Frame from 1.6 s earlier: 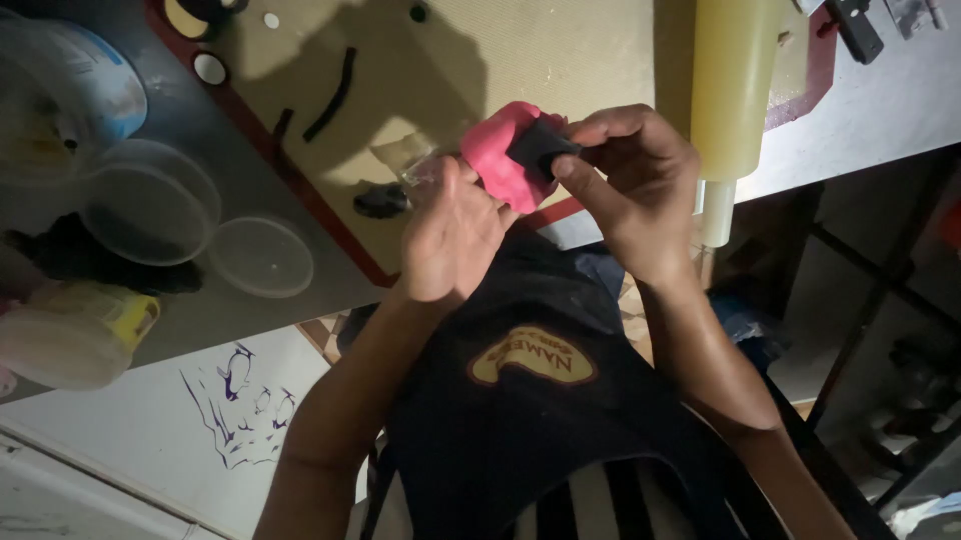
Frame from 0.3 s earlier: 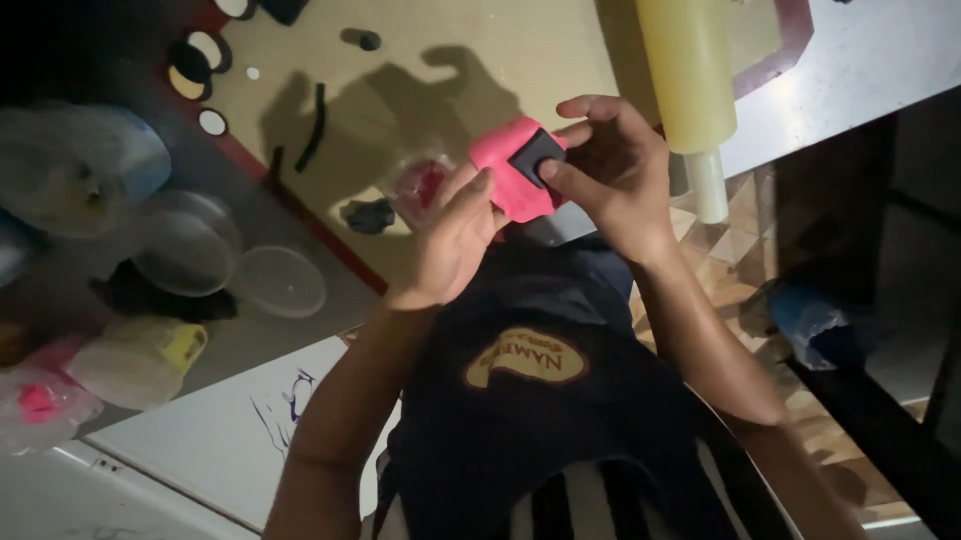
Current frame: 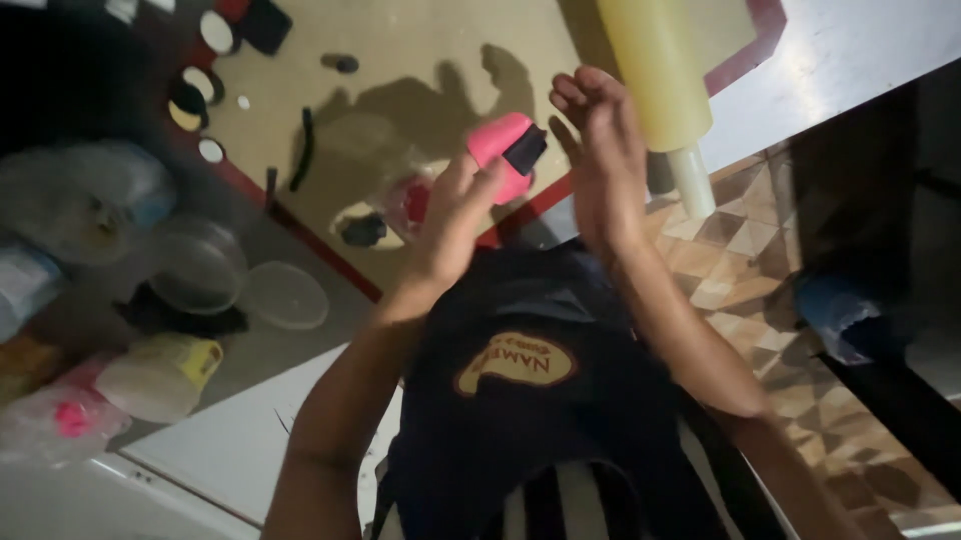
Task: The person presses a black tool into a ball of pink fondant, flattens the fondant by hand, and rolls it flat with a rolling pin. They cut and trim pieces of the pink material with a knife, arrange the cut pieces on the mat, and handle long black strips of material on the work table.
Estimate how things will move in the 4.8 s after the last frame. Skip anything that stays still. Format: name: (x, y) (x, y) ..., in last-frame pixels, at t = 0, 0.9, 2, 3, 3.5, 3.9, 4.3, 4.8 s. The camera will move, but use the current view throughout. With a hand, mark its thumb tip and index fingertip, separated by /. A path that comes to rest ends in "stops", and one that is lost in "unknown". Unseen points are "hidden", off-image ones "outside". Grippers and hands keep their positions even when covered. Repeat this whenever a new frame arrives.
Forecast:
pink fondant piece: (497, 153) (585, 134) (572, 135) (680, 236) (687, 213) (702, 224) stops
left hand: (495, 161)/(515, 129) (604, 220)/(605, 85) (591, 186)/(587, 30) outside outside (771, 265)/(849, 198) (720, 289)/(801, 204) (718, 293)/(806, 203)
right hand: (585, 123)/(574, 82) (748, 5)/outside (740, 15)/outside (867, 228)/(825, 126) (887, 207)/(849, 94) (910, 213)/(860, 87) (905, 210)/(859, 85) (919, 208)/(885, 78)

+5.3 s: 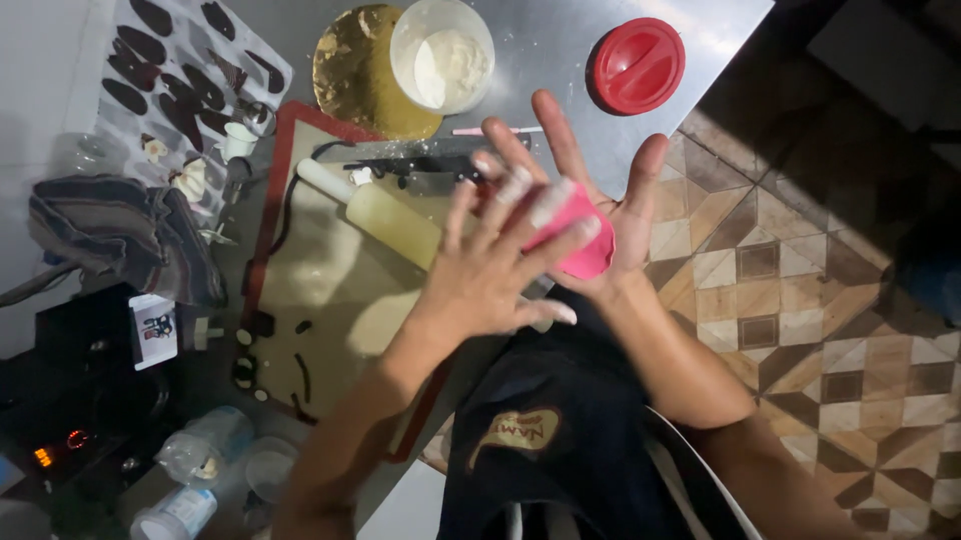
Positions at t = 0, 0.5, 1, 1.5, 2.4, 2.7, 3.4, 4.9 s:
pink fondant piece: (575, 234) (494, 247) (455, 238) (419, 230) stops
small black-handled knife: (405, 164) hidden hidden hidden hidden hidden (408, 232) (403, 241)
left hand: (577, 311)/(580, 210) (457, 372)/(426, 335) (523, 526)/(522, 486) (483, 502)/(476, 489) (470, 276)/(409, 240) (466, 275)/(408, 241) (462, 280)/(408, 242) (457, 277)/(409, 244)
right hand: (676, 141)/(541, 98) (479, 177)/(400, 192) (380, 338)/(322, 272) (615, 373)/(589, 365) unknown

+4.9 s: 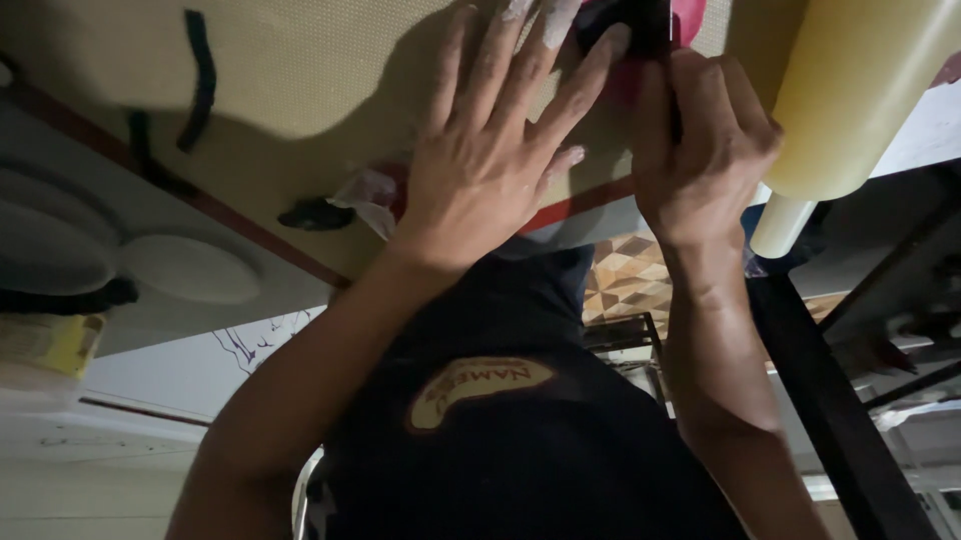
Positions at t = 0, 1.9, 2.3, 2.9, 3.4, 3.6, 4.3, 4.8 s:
pink fondant piece: (638, 52) hidden hidden (669, 51) (668, 42) (665, 41) (656, 40) (639, 31)
black square piece: (616, 24) hidden hidden (614, 52) (621, 46) (620, 46) (619, 45) (608, 41)
small black-handled knife: (667, 60) (686, 193) (687, 173) (654, 92) (652, 83) (649, 86) (647, 78) (667, 78)
right hand: (663, 71)/(662, 68) (690, 192)/(693, 196) (694, 170)/(699, 183) (642, 106)/(659, 102) (642, 102)/(655, 92) (641, 102)/(648, 92) (643, 86)/(640, 89) (658, 106)/(657, 98)

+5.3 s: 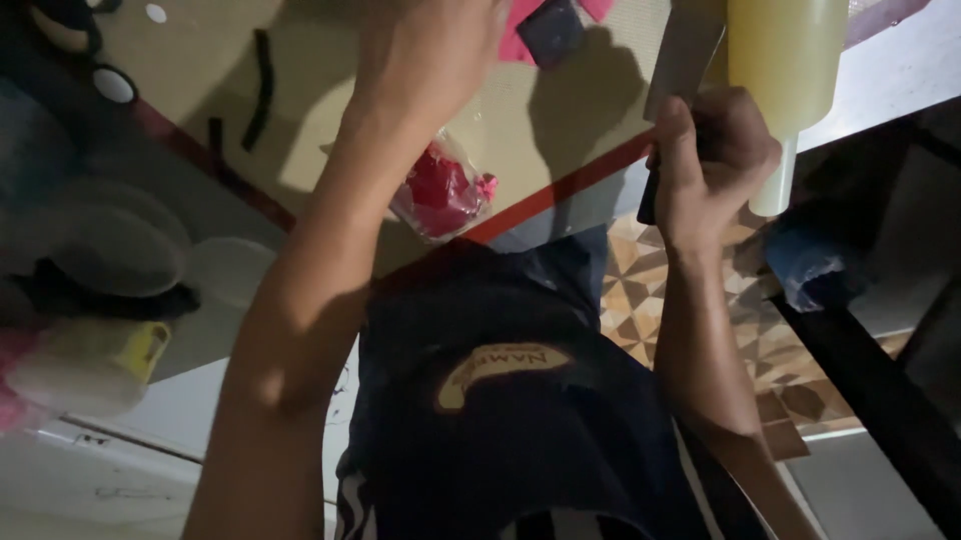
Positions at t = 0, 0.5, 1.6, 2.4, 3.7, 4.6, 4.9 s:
pink fondant piece: (538, 23) (512, 70) (565, 80) hidden (530, 130) (543, 126) (540, 123)
black square piece: (550, 31) (547, 59) (569, 52) hidden (516, 118) (522, 114) (524, 110)
small black-handled knife: (673, 102) (610, 88) (595, 68) (684, 87) (560, 130) (555, 123) (555, 119)
left hand: outside (516, 80)/(501, 50) (554, 67)/(554, 22) unknown
right hand: (676, 97)/(677, 119) (612, 100)/(621, 96) (590, 84)/(594, 87) (687, 66)/(679, 67) (554, 148)/(568, 149) (546, 142)/(560, 145) (545, 137)/(558, 147)

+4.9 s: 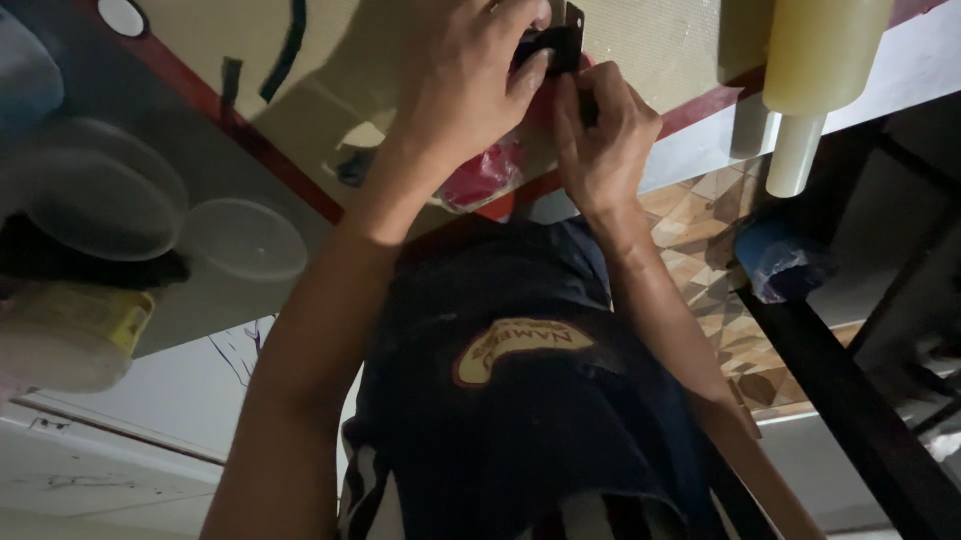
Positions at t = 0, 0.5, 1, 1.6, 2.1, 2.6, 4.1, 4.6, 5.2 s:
pink fondant piece: (547, 87) hidden hidden outside outside outside outside (380, 5) (252, 61)
black square piece: (550, 50) (563, 33) (574, 43) hidden hidden hidden hidden hidden hidden
small black-handled knife: (577, 66) (698, 7) (665, 16) (708, 0) outside outside stops
long black fondant strip: (291, 48) (291, 48) (291, 48) (291, 48) (291, 48) (291, 48) (291, 48) outside (267, 11)
pink fondant trimmings: hidden (612, 54) (594, 36) stops
left hand: (542, 51)/(533, 24) (546, 76)/outside (546, 79)/(577, 2) (566, 52)/(575, 37) (458, 356)/(456, 303) (431, 388)/(432, 341) (271, 187)/(235, 167) (283, 66)/(235, 35) (267, 70)/(231, 34)
right hand: (566, 84)/(580, 95) outside/(683, 15) (662, 41)/(673, 41) (695, 25)/(705, 26) outside (606, 322)/(602, 288) (427, 32)/outside (322, 63)/(274, 18) outside

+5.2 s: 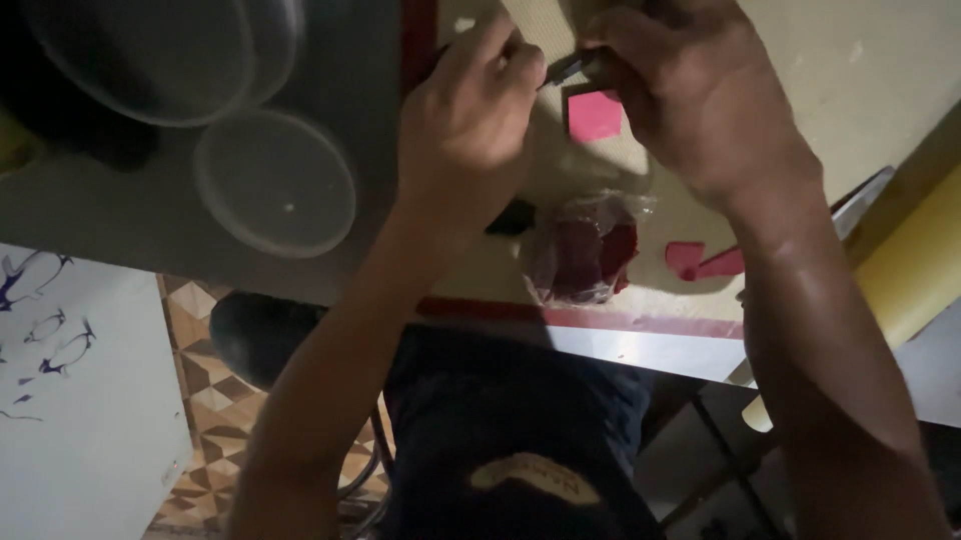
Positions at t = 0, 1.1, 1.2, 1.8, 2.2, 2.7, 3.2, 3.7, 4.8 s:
pink fondant piece: (593, 116) (593, 116) (593, 116) (584, 102) (578, 91) (574, 95) (576, 92) (574, 93) (578, 81)
long black fondant strip: (562, 69) (575, 77) (575, 77) (579, 72) (573, 61) (577, 64) (582, 64) (582, 65) (590, 60)
left hand: (515, 101)/(533, 60) (530, 93)/(539, 69) (537, 97)/(539, 71) (544, 129)/(547, 64) (557, 131)/(547, 49) (566, 145)/(547, 67) (557, 126)/(548, 66) (558, 124)/(542, 54) (562, 122)/(547, 46)
right hand: (607, 65)/(602, 44) (634, 99)/(635, 90) (636, 106)/(639, 94) (627, 122)/(625, 89) (626, 125)/(616, 81) (599, 115)/(592, 72) (583, 103)/(582, 69) (590, 129)/(622, 38) (593, 146)/(580, 88)

